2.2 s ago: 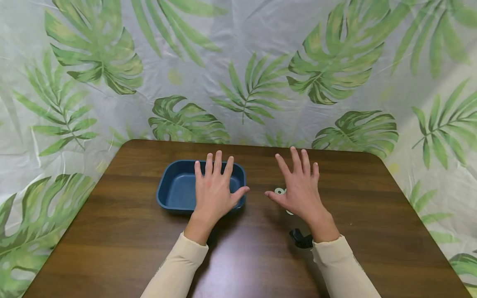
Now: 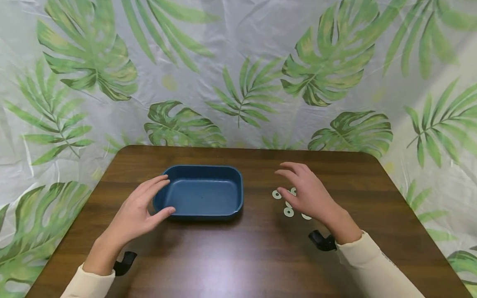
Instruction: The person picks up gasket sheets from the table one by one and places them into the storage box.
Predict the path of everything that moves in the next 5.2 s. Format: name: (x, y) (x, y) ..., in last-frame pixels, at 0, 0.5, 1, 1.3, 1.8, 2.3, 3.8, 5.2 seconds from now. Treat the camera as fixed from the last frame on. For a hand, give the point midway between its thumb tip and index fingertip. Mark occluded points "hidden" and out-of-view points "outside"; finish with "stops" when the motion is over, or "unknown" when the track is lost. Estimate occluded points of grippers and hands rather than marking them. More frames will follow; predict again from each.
left hand: (176, 195) (167, 198) stops
right hand: (279, 181) (288, 183) (292, 182) (295, 184) (302, 184) (307, 188) (307, 193) (308, 186)

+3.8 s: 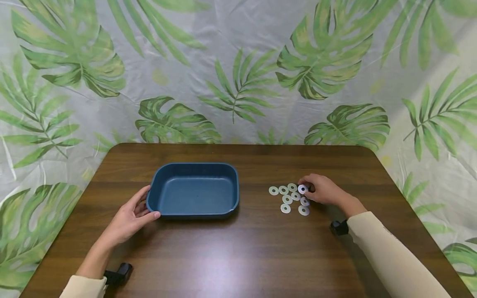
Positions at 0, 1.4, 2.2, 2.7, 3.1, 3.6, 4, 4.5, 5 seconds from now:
silver metal ring gasket: (303, 189) (303, 182) (294, 176) (285, 174) (274, 174) (262, 171) (255, 172) (247, 171) (240, 172)
right hand: (303, 189) (305, 183) (295, 177) (286, 174) (275, 174) (263, 171) (256, 172) (248, 172) (242, 172)

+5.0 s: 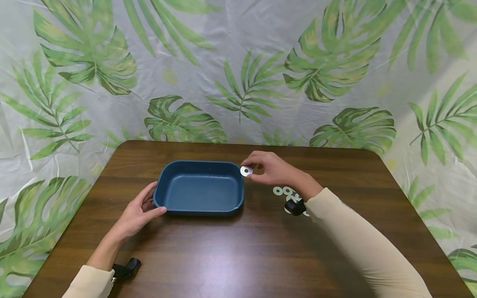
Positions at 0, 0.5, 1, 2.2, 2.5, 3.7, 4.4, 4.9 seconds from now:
silver metal ring gasket: (246, 171) (240, 172) (231, 174) (209, 191) stops
right hand: (248, 171) (242, 173) (232, 174) (213, 169) (231, 165) (300, 182) (311, 195) (312, 200)

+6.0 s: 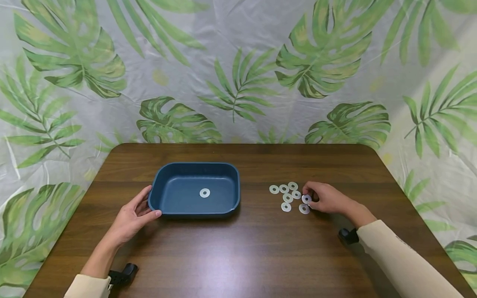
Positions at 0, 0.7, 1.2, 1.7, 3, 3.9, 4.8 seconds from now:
silver metal ring gasket: (306, 199) (307, 199) (307, 194) (305, 183) (269, 170) (249, 170) (226, 175)
right hand: (308, 199) (307, 199) (308, 195) (307, 184) (270, 171) (251, 171) (229, 176)

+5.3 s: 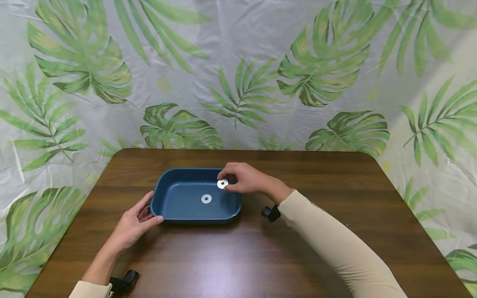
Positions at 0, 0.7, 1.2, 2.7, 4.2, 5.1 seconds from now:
silver metal ring gasket: (222, 183) (229, 212) stops
right hand: (224, 183) (232, 184) (248, 182) (298, 188) stops

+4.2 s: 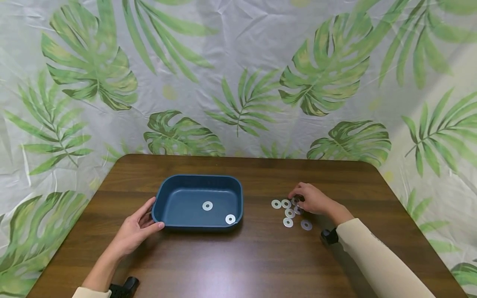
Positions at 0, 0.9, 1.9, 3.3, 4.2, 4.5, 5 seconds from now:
silver metal ring gasket: (295, 200) (297, 200) (296, 199) (285, 188) (256, 177) (246, 177) (227, 177)
right hand: (297, 199) (300, 199) (298, 199) (287, 189) (259, 178) (250, 177) (230, 177)

